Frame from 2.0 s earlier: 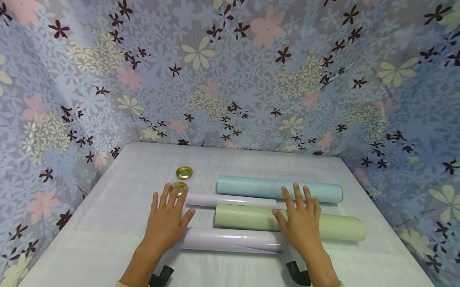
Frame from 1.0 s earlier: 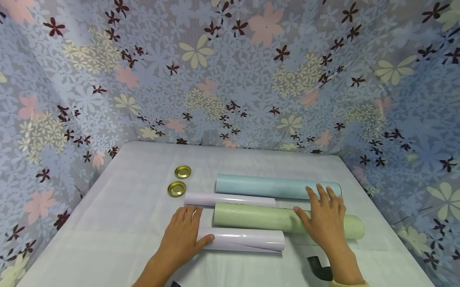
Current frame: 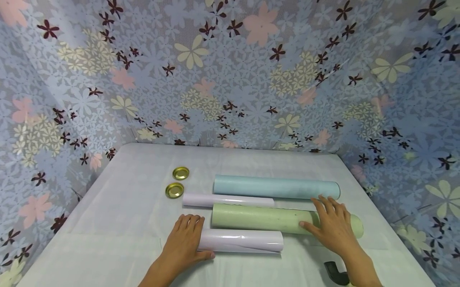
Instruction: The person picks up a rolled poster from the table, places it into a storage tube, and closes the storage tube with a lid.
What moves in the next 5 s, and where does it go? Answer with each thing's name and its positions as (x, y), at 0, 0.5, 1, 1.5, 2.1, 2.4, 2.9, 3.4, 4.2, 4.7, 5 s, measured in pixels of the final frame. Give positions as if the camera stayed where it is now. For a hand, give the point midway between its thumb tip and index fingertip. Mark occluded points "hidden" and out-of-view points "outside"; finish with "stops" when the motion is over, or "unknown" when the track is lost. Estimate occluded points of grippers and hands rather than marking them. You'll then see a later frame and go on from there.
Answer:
white rolled poster: (228, 241) (228, 241) (228, 241) (228, 241) (229, 240) (229, 240) (229, 240) (227, 240) (219, 234) (214, 231) (209, 227)
green storage tube: (286, 220) (286, 220) (286, 220) (286, 220) (286, 219) (286, 219) (287, 220) (289, 219) (293, 213) (297, 208) (300, 206)
left hand: (214, 235) (216, 236) (215, 238) (214, 239) (213, 241) (213, 241) (213, 241) (210, 240) (201, 234) (196, 229) (192, 225)
right hand: (310, 209) (307, 216) (305, 219) (305, 219) (306, 220) (307, 221) (307, 221) (309, 219) (314, 214) (318, 209) (321, 207)

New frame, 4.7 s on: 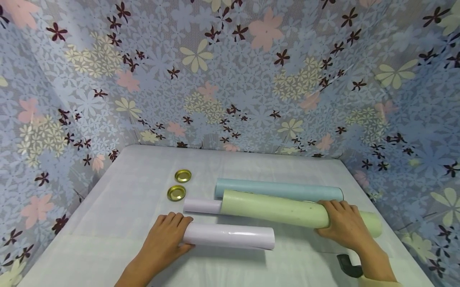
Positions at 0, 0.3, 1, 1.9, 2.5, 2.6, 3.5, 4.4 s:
white rolled poster: (216, 234) (211, 230) (200, 217) (187, 210) (182, 209) (182, 208) (175, 202) (172, 199)
green storage tube: (300, 213) (304, 211) (310, 208) (318, 204) (323, 204) (324, 204) (328, 204) (330, 206)
left hand: (198, 233) (194, 228) (184, 217) (172, 210) (168, 208) (167, 208) (161, 203) (159, 199)
right hand: (322, 214) (325, 212) (330, 210) (337, 206) (342, 207) (343, 207) (347, 208) (349, 209)

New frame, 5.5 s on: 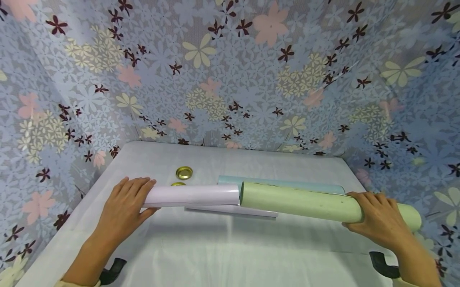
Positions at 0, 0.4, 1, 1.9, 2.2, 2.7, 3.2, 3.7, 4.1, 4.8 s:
white rolled poster: (176, 196) (177, 196) (179, 196) (188, 194) (191, 194) (198, 195) (202, 195) (210, 197) (216, 196) (209, 196)
green storage tube: (330, 206) (328, 206) (327, 206) (321, 204) (318, 203) (315, 203) (313, 203) (310, 205) (309, 205) (303, 203)
left hand: (163, 196) (164, 196) (165, 195) (174, 193) (177, 192) (185, 193) (189, 193) (196, 194) (203, 193) (212, 193)
right hand: (350, 209) (348, 209) (348, 209) (342, 206) (339, 205) (337, 206) (335, 205) (332, 206) (331, 206) (326, 204)

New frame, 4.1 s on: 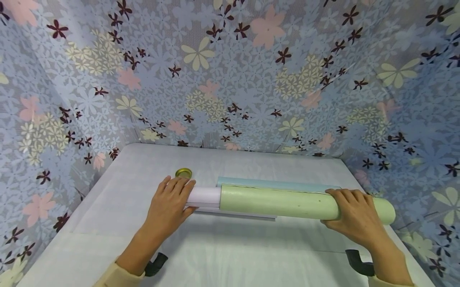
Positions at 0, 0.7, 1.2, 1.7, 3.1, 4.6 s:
white rolled poster: (215, 197) (208, 197) (208, 196) (208, 196) (199, 192) (202, 196)
left hand: (202, 194) (211, 194) (214, 194) (214, 194) (187, 194) (194, 193)

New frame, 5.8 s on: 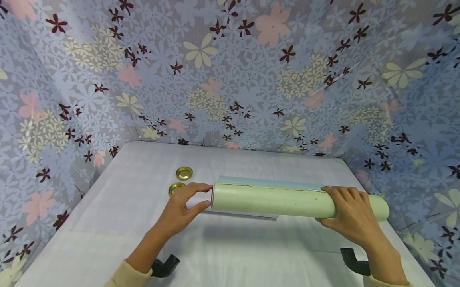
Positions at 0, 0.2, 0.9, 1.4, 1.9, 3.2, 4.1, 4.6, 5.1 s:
green storage tube: (300, 203) (300, 202) (300, 204) (304, 203) (307, 204) stops
left hand: (218, 195) (220, 196) (221, 198) (204, 188) (185, 183) (191, 188) stops
right hand: (325, 204) (325, 204) (325, 206) (330, 206) (332, 206) stops

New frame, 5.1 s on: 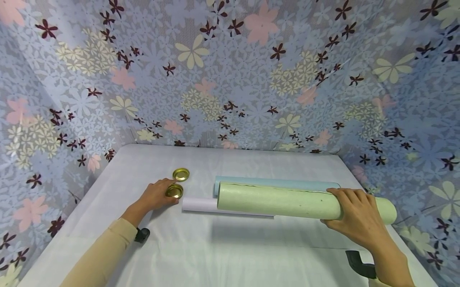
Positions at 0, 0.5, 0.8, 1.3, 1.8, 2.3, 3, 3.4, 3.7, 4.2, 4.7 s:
gold metal lid: (174, 191) (172, 190) (171, 188) (171, 185) (170, 185) (174, 190) (185, 192) (192, 193) (200, 194) (209, 192) (213, 193)
left hand: (184, 189) (182, 188) (181, 186) (182, 183) (180, 183) (184, 188) (194, 191) (202, 192) (209, 193) (217, 191) (221, 192)

